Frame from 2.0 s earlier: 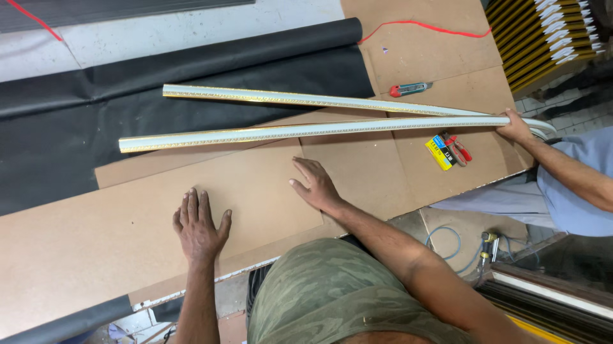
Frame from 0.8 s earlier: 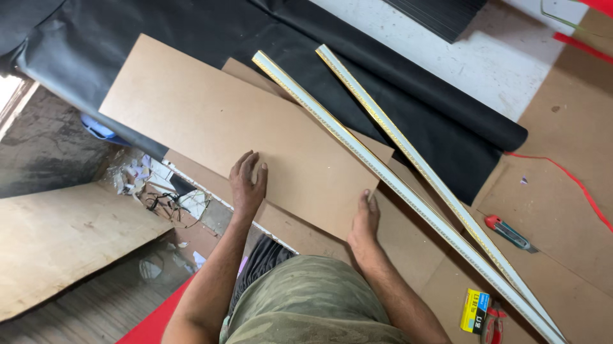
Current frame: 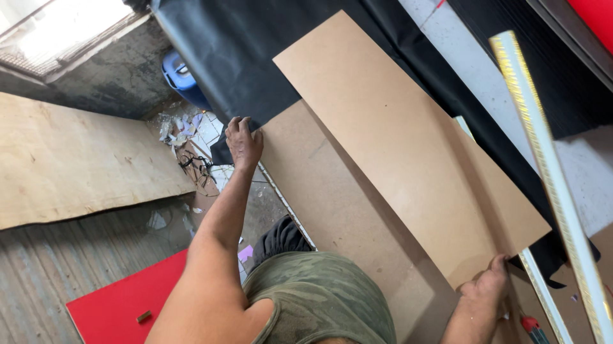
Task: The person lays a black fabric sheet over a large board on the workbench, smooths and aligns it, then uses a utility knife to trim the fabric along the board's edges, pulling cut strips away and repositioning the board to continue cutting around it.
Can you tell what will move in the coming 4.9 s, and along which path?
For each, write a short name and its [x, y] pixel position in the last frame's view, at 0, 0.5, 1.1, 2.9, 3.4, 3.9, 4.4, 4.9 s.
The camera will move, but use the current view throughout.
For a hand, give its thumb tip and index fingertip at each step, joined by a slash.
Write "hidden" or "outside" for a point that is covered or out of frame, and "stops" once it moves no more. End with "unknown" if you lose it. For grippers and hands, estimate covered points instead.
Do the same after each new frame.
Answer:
rectangular tan MDF board: [407, 143] [385, 129] [395, 55] [458, 108] stops
large black fabric sheet from a roll: [244, 53] [218, 53] [236, 46] [225, 69] [296, 136] [376, 157] [368, 153] [360, 129]
left hand: [258, 130]/[246, 115] [243, 144]/[211, 113] [237, 157]/[232, 154] outside unknown
right hand: [508, 252]/[494, 245] [478, 258]/[468, 243] [478, 173]/[488, 174] [282, 203]/[287, 203] outside [494, 236]/[527, 230] [389, 261]/[430, 270] [404, 241]/[444, 242]

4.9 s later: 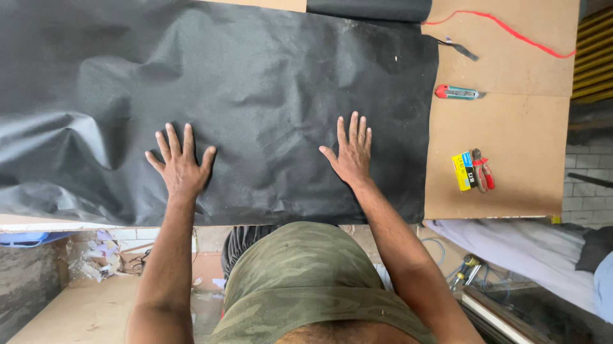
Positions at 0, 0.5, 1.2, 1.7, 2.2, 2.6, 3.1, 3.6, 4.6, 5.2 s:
rectangular tan MDF board: [268, 4] [268, 4] outside outside [221, 85] [246, 140] [252, 140] [251, 137] [251, 152] [256, 150]
large black fabric sheet from a roll: [201, 105] [200, 100] [186, 105] [257, 36] [257, 36] [257, 36] [257, 36] [270, 40] [249, 50] [255, 52]
left hand: [212, 147]/[183, 123] [211, 137]/[182, 113] [212, 137]/[185, 115] [209, 132]/[182, 109] [47, 150]/[74, 112] [91, 169]/[90, 162] [116, 169]/[80, 159] unknown
right hand: [320, 147]/[343, 116] [315, 82]/[333, 65] outside outside [548, 62]/[551, 68] [405, 148]/[422, 141] [402, 182]/[414, 173] [405, 171]/[418, 166] [409, 196]/[416, 182] [415, 203]/[419, 196]

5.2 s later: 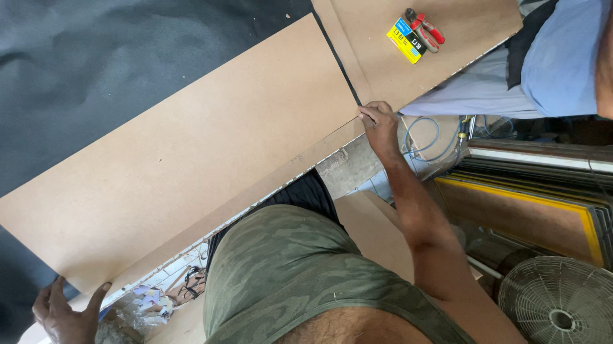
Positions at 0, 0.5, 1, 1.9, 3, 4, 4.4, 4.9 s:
rectangular tan MDF board: [180, 164] [184, 160] [210, 140] [191, 157] [218, 145] [191, 165] stops
teal and red utility knife: outside outside outside outside outside outside outside [195, 45]
left hand: [110, 280]/[61, 280] [110, 275]/[67, 271] [108, 271]/[71, 269] [109, 277]/[76, 279] [100, 284]/[67, 279] [105, 259]/[71, 277] [144, 237]/[100, 251] [123, 194]/[48, 204]
right hand: [361, 116]/[361, 108] [364, 114]/[363, 105] [363, 117]/[360, 107] [360, 118]/[361, 109] [362, 121]/[360, 114] [352, 20]/outside outside [148, 54]/[147, 54]

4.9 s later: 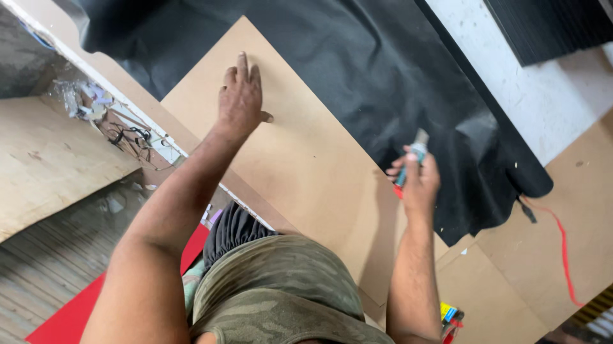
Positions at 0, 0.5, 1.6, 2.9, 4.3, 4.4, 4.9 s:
teal and red utility knife: [411, 164] [254, 23] [371, 158] [476, 273] [240, 276] [217, 274] [182, 117]
left hand: [271, 123]/[251, 64] [257, 100]/[254, 54] [270, 121]/[251, 58] [367, 236]/[368, 184] [247, 82]/[282, 93] [249, 82]/[283, 92] [252, 89]/[284, 99]
right hand: [413, 155]/[409, 148] [255, 30]/[251, 9] [364, 153]/[358, 137] [466, 269]/[462, 256] [240, 270]/[252, 265] [217, 268]/[232, 261] [179, 121]/[199, 119]

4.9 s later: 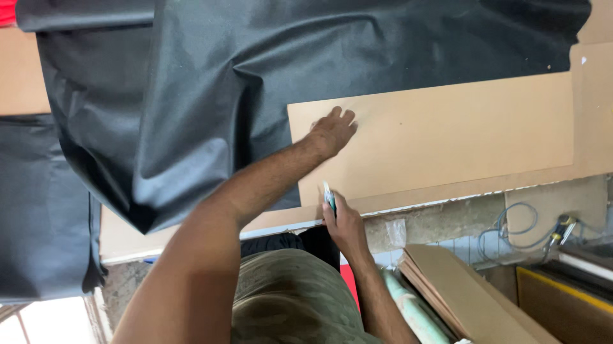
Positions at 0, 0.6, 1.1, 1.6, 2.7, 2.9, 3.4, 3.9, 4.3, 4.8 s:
teal and red utility knife: [330, 201] [293, 128] [287, 132] [292, 199] outside outside [303, 190] [289, 132] [288, 132] [357, 166]
left hand: [328, 143]/[350, 125] [314, 140]/[337, 131] [317, 145]/[341, 133] [318, 140]/[346, 130] [322, 155]/[353, 129] [322, 158]/[354, 132] [331, 139]/[355, 124] [315, 144]/[350, 129] [311, 140]/[346, 132] [320, 134]/[350, 130]
right hand: [328, 205]/[332, 192] [285, 128]/[293, 112] [286, 130]/[295, 112] [292, 196]/[299, 183] outside outside [297, 189]/[309, 172] [281, 133]/[290, 116] [282, 134]/[290, 115] [287, 187]/[295, 184]

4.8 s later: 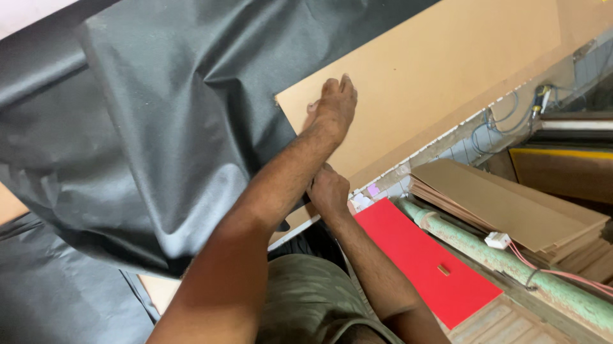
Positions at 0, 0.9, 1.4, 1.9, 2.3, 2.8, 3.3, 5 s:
rectangular tan MDF board: [424, 76] [424, 76] [424, 76] [427, 70] [434, 68] [432, 71] [412, 76] [339, 138]
teal and red utility knife: [365, 123] [491, 132] outside outside outside outside outside hidden
rectangular black fabric strip: hidden hidden hidden hidden hidden [425, 126] outside hidden
left hand: [316, 105]/[344, 89] [330, 118]/[347, 94] unknown
right hand: [307, 173]/[312, 168] [492, 130]/[505, 120] [571, 10]/outside [582, 1]/[566, 2] [582, 5]/[561, 7] [572, 18]/[560, 25] outside unknown

